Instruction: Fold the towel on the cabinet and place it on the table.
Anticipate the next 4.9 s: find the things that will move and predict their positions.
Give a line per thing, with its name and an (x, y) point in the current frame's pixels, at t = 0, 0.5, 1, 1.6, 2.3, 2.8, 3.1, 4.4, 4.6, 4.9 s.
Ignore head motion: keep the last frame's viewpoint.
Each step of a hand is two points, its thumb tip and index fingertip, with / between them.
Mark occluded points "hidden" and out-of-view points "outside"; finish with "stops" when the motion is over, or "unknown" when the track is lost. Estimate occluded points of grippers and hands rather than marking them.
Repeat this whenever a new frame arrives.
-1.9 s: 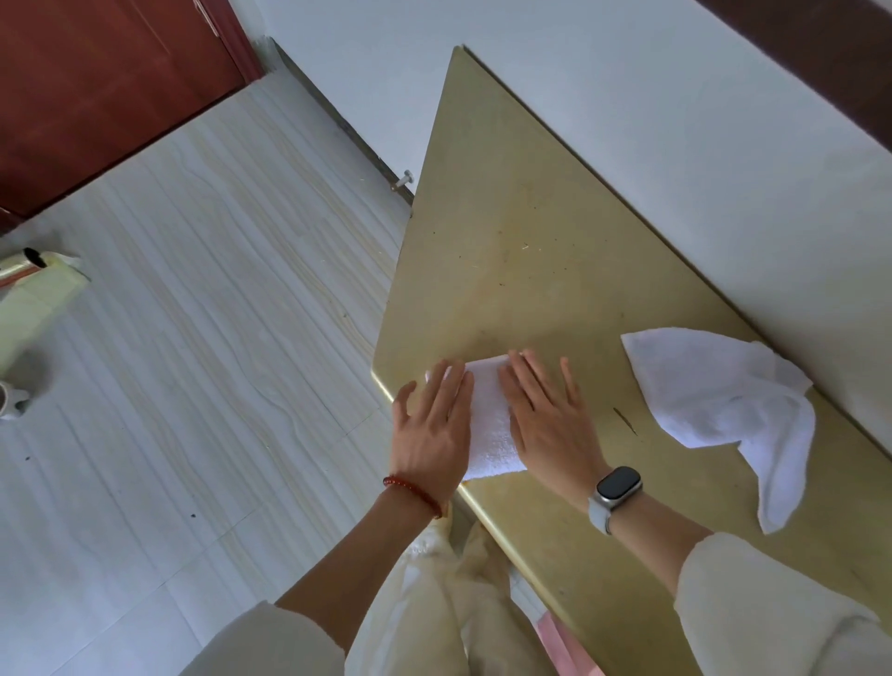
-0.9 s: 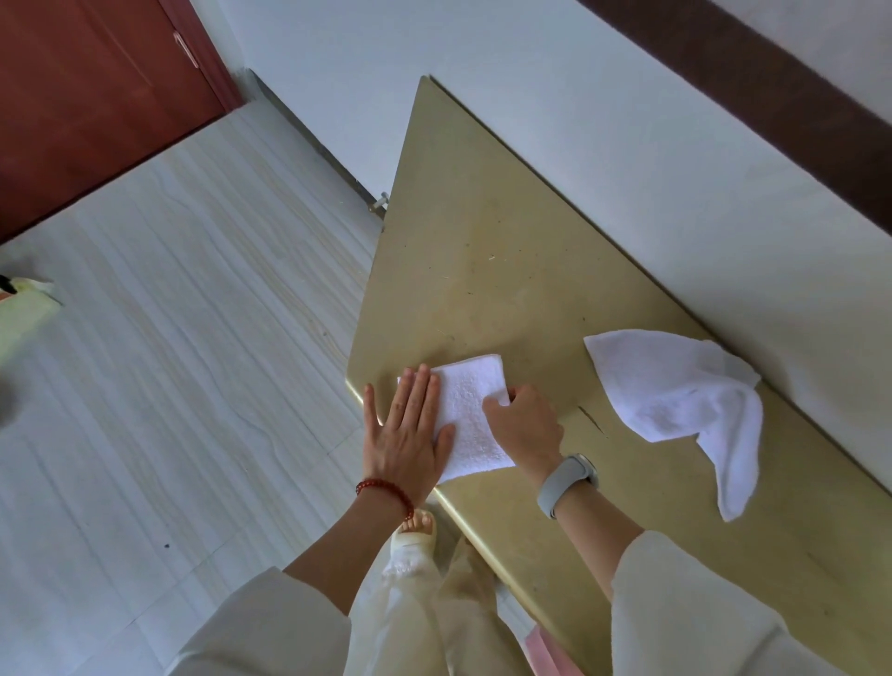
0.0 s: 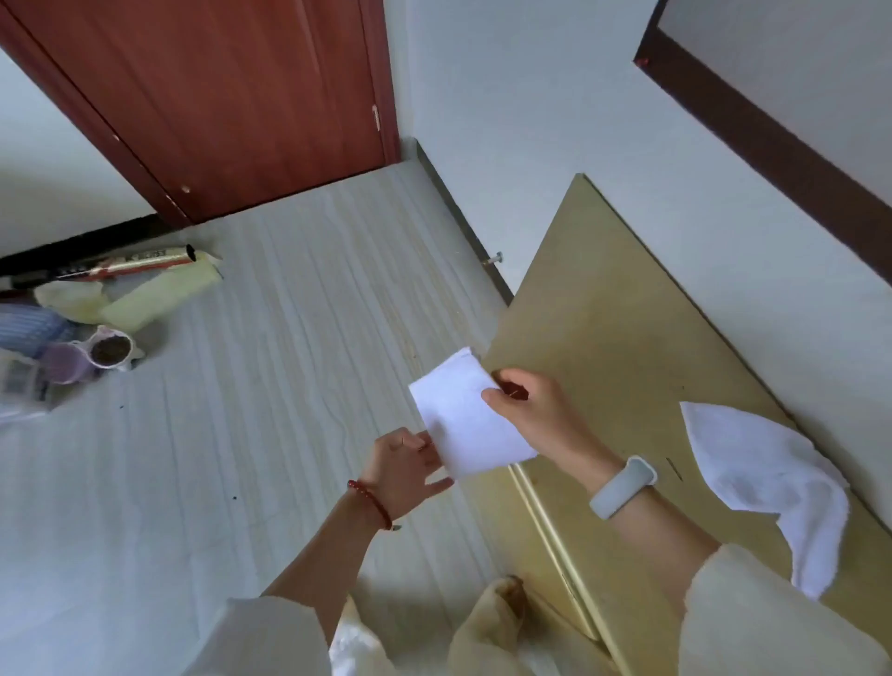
white towel: (470, 415) (70, 463) outside outside outside outside outside outside outside hidden
left hand: (426, 447)/(450, 435) outside/(7, 476) outside outside outside outside outside outside outside outside
right hand: (485, 393)/(493, 402) (86, 448)/(59, 454) outside outside outside outside outside outside outside outside

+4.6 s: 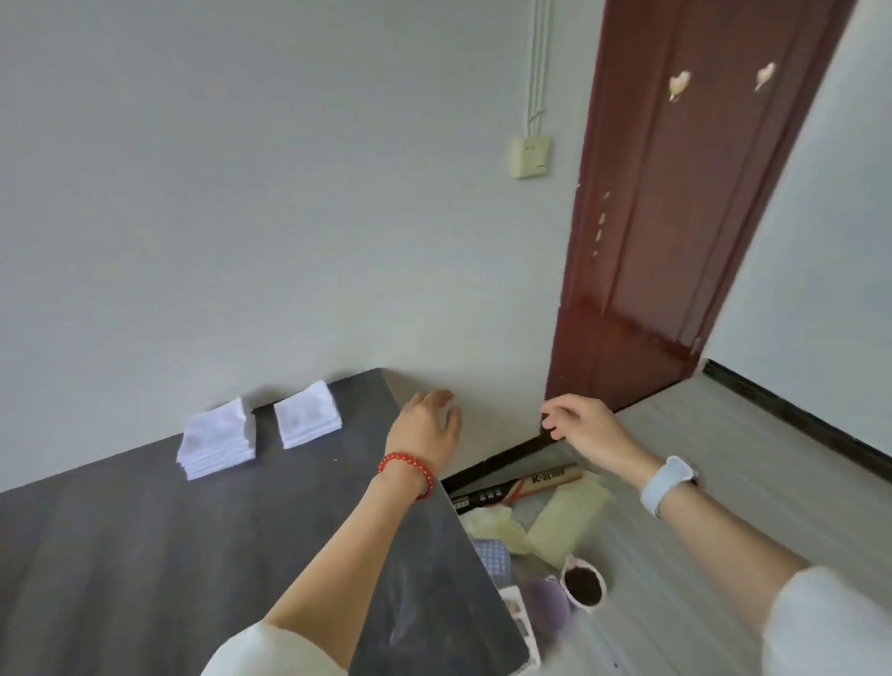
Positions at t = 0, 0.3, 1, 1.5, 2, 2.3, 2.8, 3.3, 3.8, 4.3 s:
left hand: (454, 403)/(450, 390) outside/(884, 424) outside outside outside outside outside outside outside outside
right hand: (550, 408)/(536, 411) outside outside outside outside outside outside outside outside outside

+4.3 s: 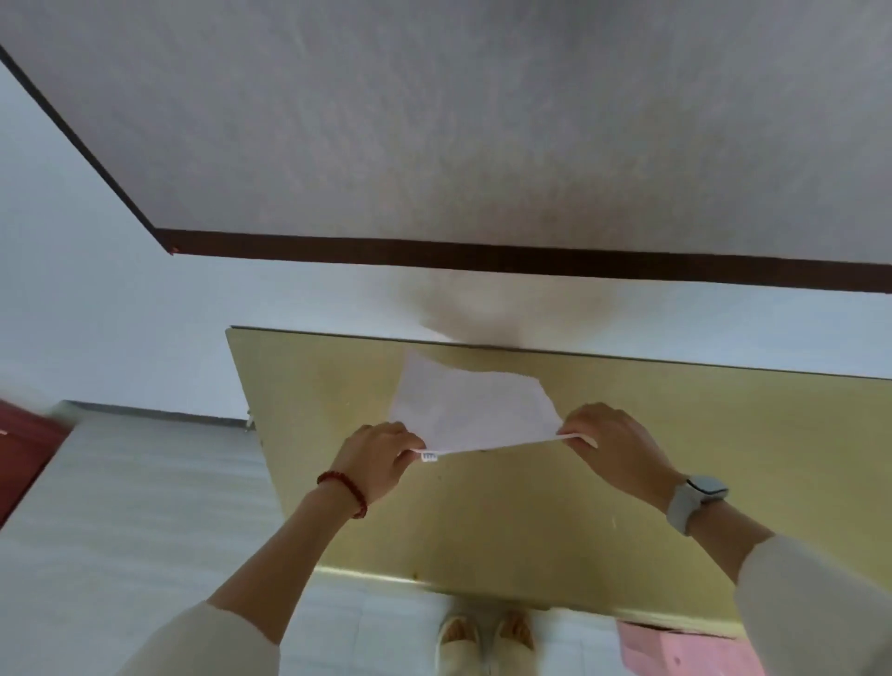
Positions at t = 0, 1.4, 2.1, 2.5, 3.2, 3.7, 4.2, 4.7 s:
white towel: (474, 408) (484, 490) (476, 487) (471, 490) (475, 485) (487, 489) (490, 487) (468, 464)
left hand: (413, 445)/(422, 446) (419, 439)/(419, 435) (438, 442)/(441, 436) (454, 445)/(455, 448) (446, 436)/(453, 435) (464, 479)/(457, 448) (458, 496)/(462, 494) (466, 510)/(467, 502)
right hand: (569, 434)/(560, 431) (562, 452)/(554, 449) (527, 448)/(522, 439) (494, 451)/(494, 450) (502, 437)/(495, 437) (515, 472)/(516, 446) (559, 471)/(549, 467) (526, 537)/(518, 537)

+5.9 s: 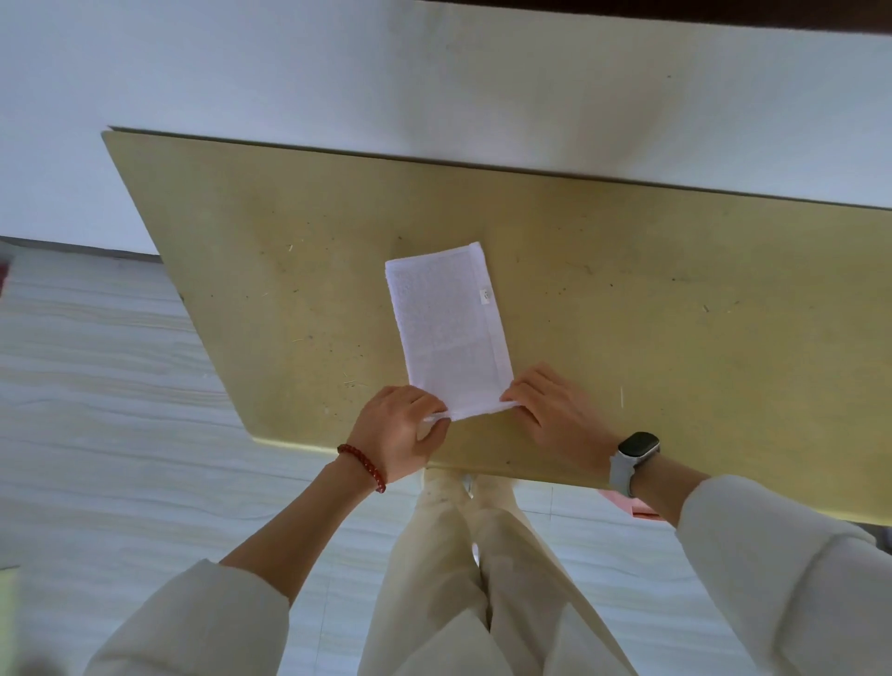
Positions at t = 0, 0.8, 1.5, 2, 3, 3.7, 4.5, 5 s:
white towel: (450, 332) (449, 340) (443, 339) (429, 335) (440, 337) (454, 340) (440, 330) (472, 315)
left hand: (443, 416)/(441, 420) (397, 307)/(400, 317) (398, 301)/(393, 304) (375, 331)/(376, 323) (416, 347)/(411, 317) (433, 350)/(412, 315) (415, 334)/(400, 300) (405, 298)/(434, 302)
right hand: (515, 401)/(509, 400) (479, 288)/(478, 294) (481, 293)/(479, 288) (447, 323)/(427, 311) (454, 326)/(447, 300) (487, 315)/(503, 306) (463, 299)/(458, 304) (520, 276)/(505, 270)

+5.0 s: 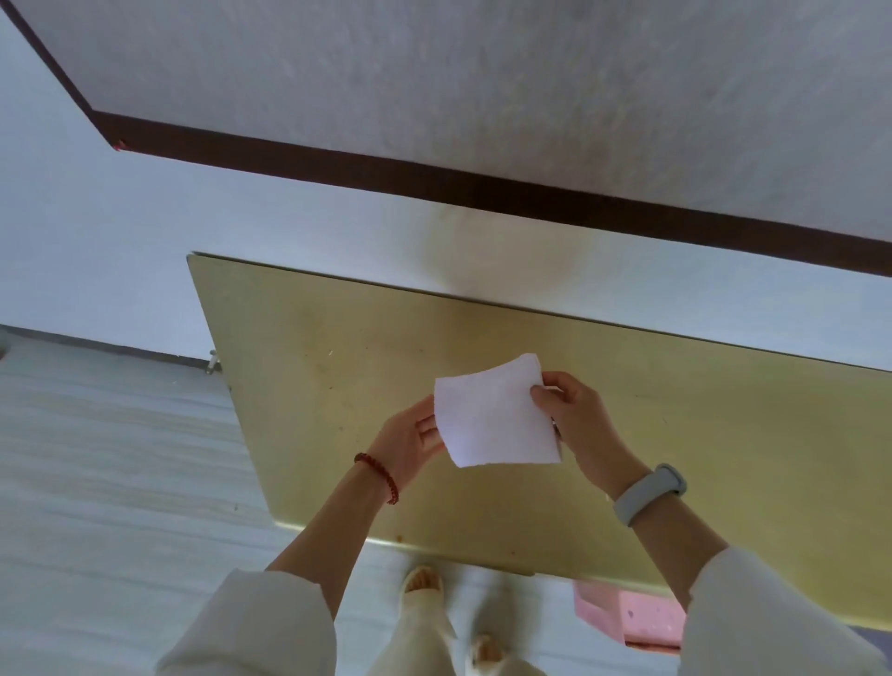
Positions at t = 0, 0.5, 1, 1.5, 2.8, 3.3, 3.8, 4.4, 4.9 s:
white towel: (493, 414) (343, 659) hidden hidden hidden hidden hidden hidden hidden
left hand: (438, 399)/(461, 403) outside/(263, 672) unknown
right hand: (532, 385)/(521, 380) (384, 611)/(377, 578) unknown

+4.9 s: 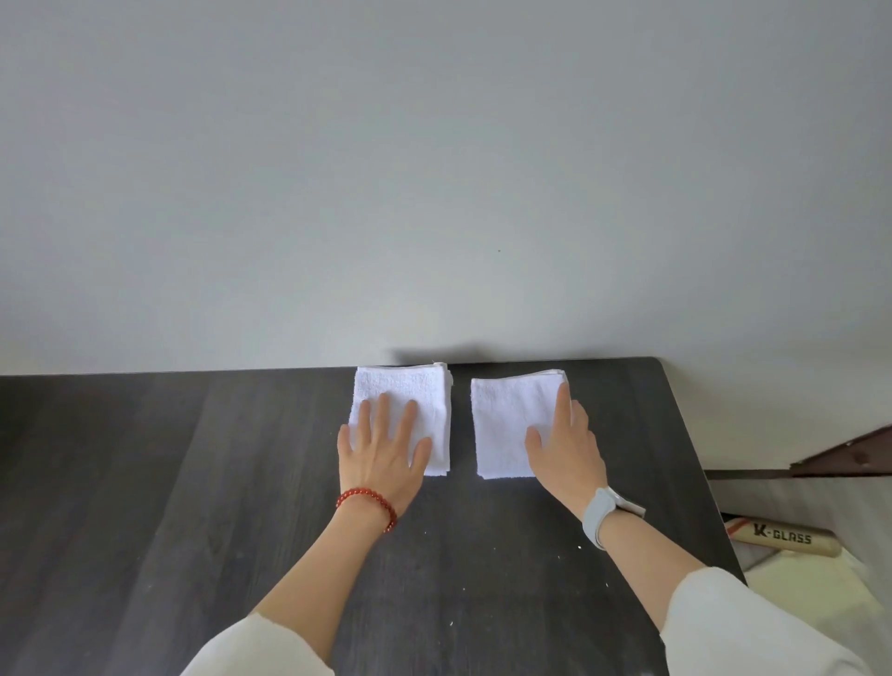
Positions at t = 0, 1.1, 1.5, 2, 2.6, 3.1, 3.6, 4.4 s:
white towel: (516, 422) (488, 416) (497, 419) (498, 398) (499, 390) stops
tall stack of folded white towels: (401, 418) (401, 414) (401, 419) (402, 395) stops
short stack of folded white towels: (513, 471) (483, 461) (476, 468) (472, 443) (464, 433) (461, 431) (473, 433) (473, 433)
left hand: (419, 438)/(413, 408) (402, 428)/(381, 392) (410, 513)/(420, 425) (401, 471)/(422, 398) (447, 450)/(439, 361) (439, 390)/(437, 344) (408, 474)/(416, 397) (396, 396)/(373, 360)
right hand: (532, 425)/(563, 378) (499, 421)/(521, 375) (498, 512)/(478, 440) (501, 468)/(474, 403) (466, 455)/(467, 392) (466, 398)/(467, 359) (496, 473)/(487, 414) (511, 384)/(538, 359)

